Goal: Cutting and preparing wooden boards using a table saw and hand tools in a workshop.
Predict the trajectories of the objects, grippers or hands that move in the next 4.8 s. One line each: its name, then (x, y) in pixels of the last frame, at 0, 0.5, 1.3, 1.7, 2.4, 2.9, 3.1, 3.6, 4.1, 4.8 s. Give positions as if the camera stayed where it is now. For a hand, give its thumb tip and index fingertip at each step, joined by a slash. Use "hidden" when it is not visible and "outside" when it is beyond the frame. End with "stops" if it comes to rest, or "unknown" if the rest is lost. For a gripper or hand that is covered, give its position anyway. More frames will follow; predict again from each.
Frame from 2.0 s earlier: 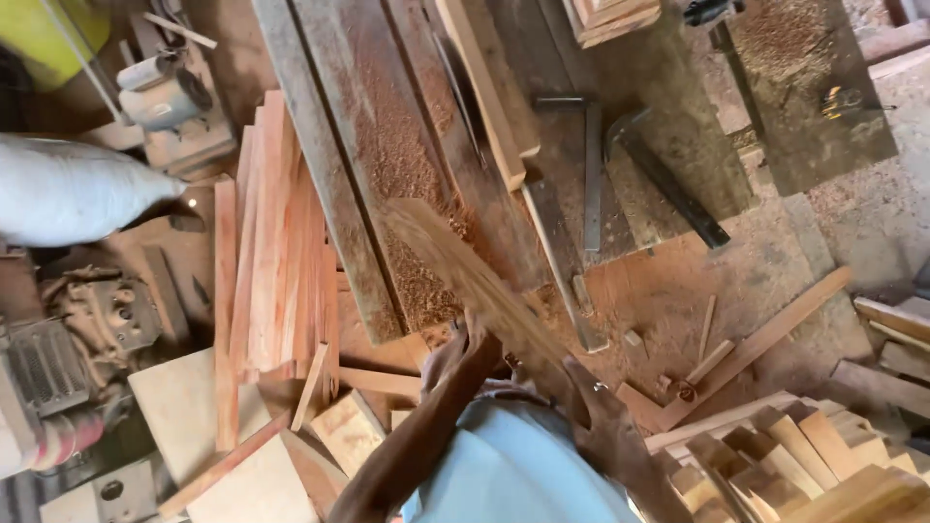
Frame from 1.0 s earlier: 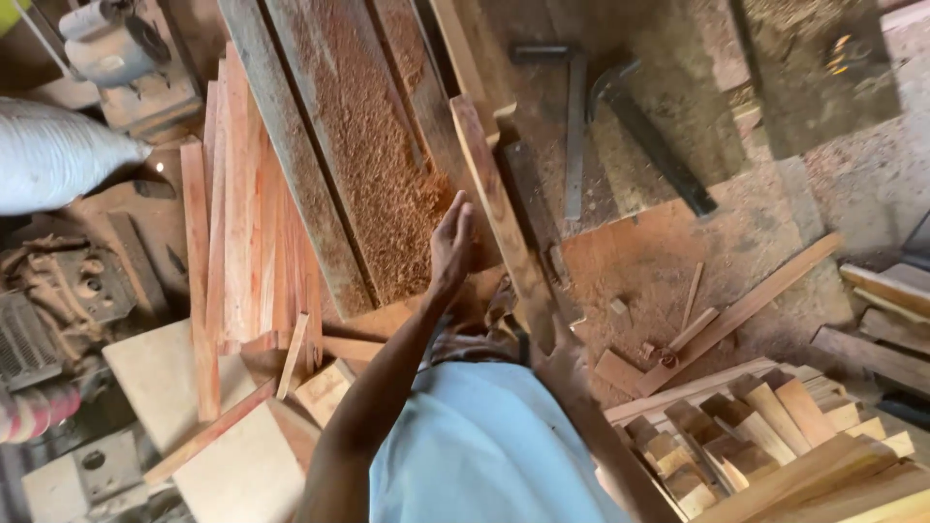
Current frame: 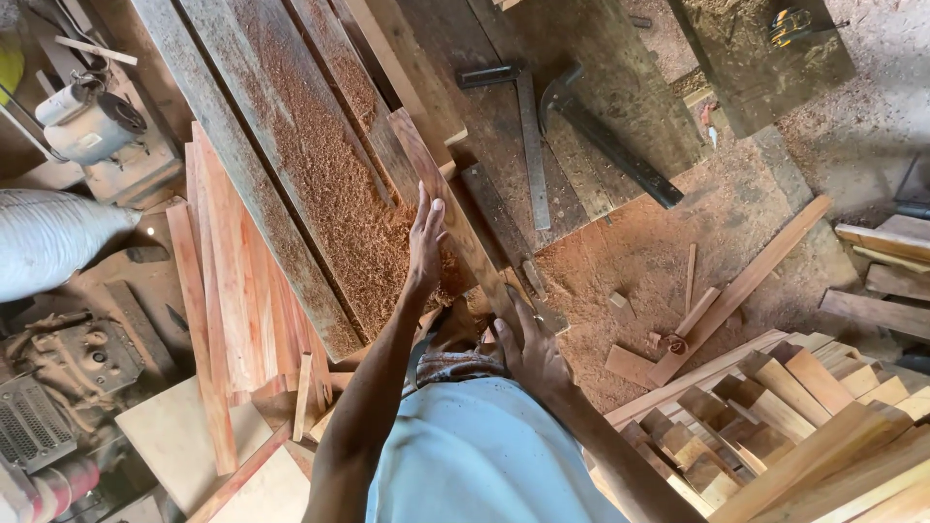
wooden board: (450, 215) (448, 207) (443, 198) (448, 196) (435, 189) (438, 181) (436, 179) (456, 191) (446, 182) (444, 172)
left hand: (437, 204)/(419, 182) (434, 197)/(418, 175) (430, 189)/(415, 169) (437, 189)/(426, 178) (429, 188)/(418, 176) (425, 181)/(417, 173) (437, 189)/(429, 181) (435, 188)/(431, 181) (434, 191)/(431, 195) (441, 191)/(441, 188)
right hand: (500, 325)/(512, 291) (495, 317)/(511, 285) (492, 308)/(504, 275) (489, 300)/(507, 271) (486, 295)/(502, 264) (484, 287)/(500, 256) (485, 275)/(502, 244) (492, 270)/(511, 238) (487, 265)/(504, 234) (489, 262)/(504, 232)

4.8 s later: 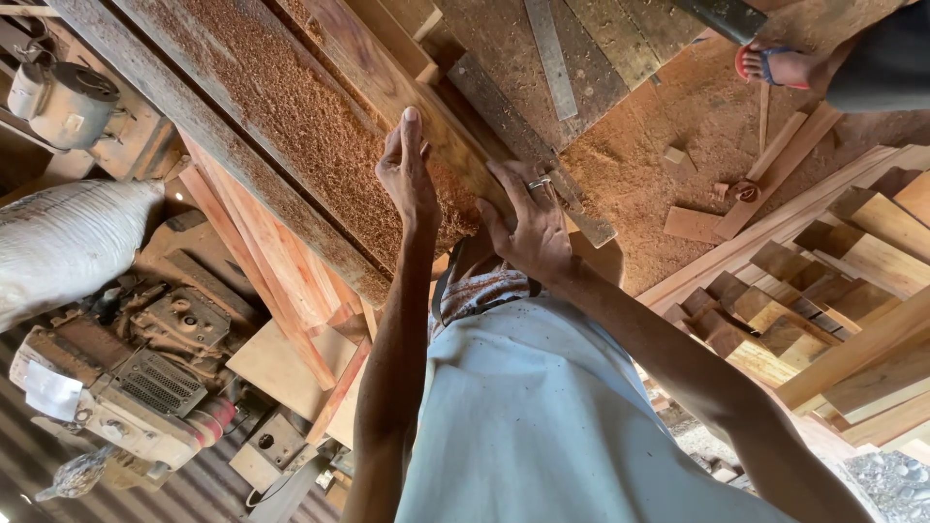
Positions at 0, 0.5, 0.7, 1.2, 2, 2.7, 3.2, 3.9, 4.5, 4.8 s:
wooden board: (404, 99) (398, 104) (398, 92) (384, 87) (383, 78) (381, 72) (374, 69) (365, 57) (349, 45) (350, 43)
left hand: (409, 123)/(413, 114) (408, 118)/(415, 110) (420, 120)/(434, 116) (430, 116)/(435, 115) (430, 106)/(437, 108) (427, 98)/(434, 98) (421, 91)/(427, 94) (412, 83)/(419, 82) (417, 96)/(423, 94) (424, 97)/(428, 94)
right hand: (484, 202)/(492, 161) (473, 196)/(478, 159) (457, 190)/(467, 153) (454, 183)/(464, 151) (450, 175)/(465, 141) (444, 172)/(463, 133) (439, 167)/(459, 126) (430, 158)/(451, 118) (426, 129)/(435, 97) (419, 126)/(428, 96)

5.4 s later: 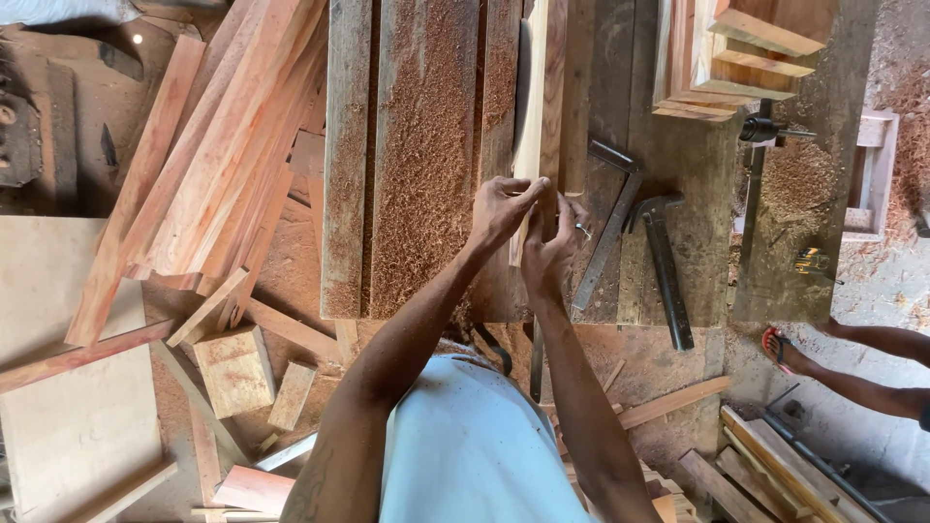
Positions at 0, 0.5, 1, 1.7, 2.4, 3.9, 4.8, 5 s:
wooden board: (542, 113) (542, 103) (544, 93) (543, 83) (546, 70) (545, 72) (548, 67) (547, 64)
left hand: (541, 185)/(534, 185) (542, 171)/(539, 174) (545, 160)/(541, 165) (543, 147)/(537, 151) (546, 135)/(539, 141) (547, 155)/(542, 169) (547, 139)/(544, 154) (547, 133)/(543, 152)
right hand: (540, 206)/(552, 193) (537, 192)/(554, 183) (540, 183)/(557, 169) (540, 166)/(557, 156) (535, 226)/(555, 201) (536, 197)/(553, 177) (540, 182)/(552, 161) (538, 178)/(551, 156)

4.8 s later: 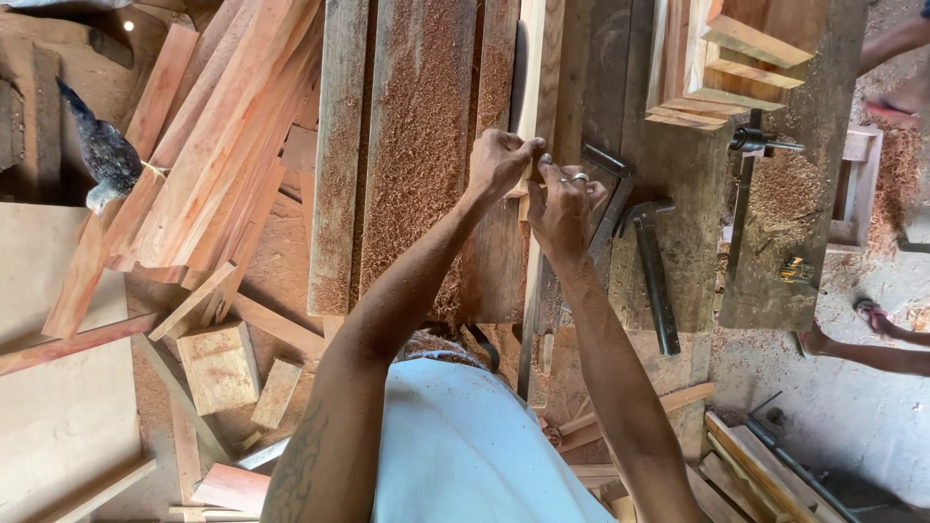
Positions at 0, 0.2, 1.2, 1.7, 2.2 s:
wooden board: (542, 67) (540, 63) (539, 41) (534, 18) (545, 4)
left hand: (539, 138)/(536, 154) (540, 133)/(536, 152) (539, 101)/(532, 124) (544, 95)/(532, 111) (536, 69)/(524, 94)
right hand: (531, 181)/(544, 160) (530, 177)/(543, 156) (529, 143)/(538, 129) (529, 135)/(537, 120) (540, 131)/(550, 111)

